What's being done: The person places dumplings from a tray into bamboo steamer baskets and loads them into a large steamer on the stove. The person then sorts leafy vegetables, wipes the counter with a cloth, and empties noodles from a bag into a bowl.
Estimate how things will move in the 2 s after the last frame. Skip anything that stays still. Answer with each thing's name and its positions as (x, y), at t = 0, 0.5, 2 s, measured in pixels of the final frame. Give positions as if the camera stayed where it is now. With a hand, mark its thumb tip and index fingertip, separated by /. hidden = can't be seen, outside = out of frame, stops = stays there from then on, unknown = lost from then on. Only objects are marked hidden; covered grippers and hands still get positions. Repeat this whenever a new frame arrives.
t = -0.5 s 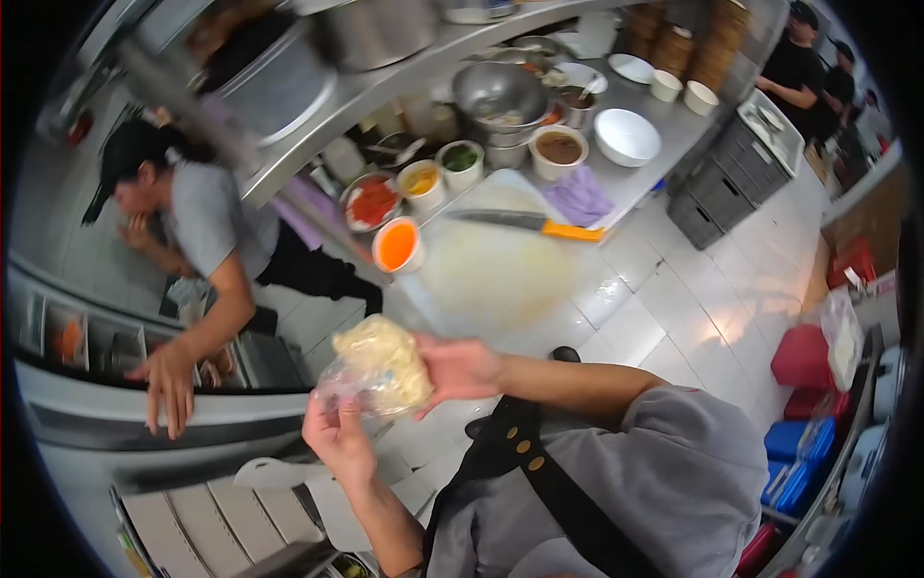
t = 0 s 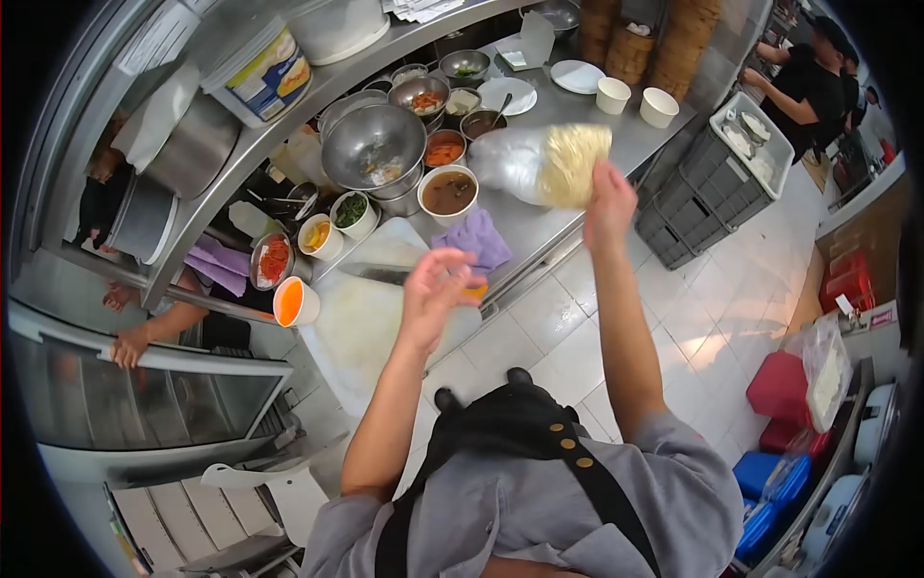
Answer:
clear plastic bag: (531, 163) (536, 139) hidden
clump of yellow noodles: (573, 165) (536, 157) (539, 172)
left hand: (467, 274)/(464, 259) (510, 222)/(498, 197) (587, 390)/(578, 395)
right hand: (596, 166)/(583, 159) (538, 101)/(540, 103) (374, 162)/(369, 161)

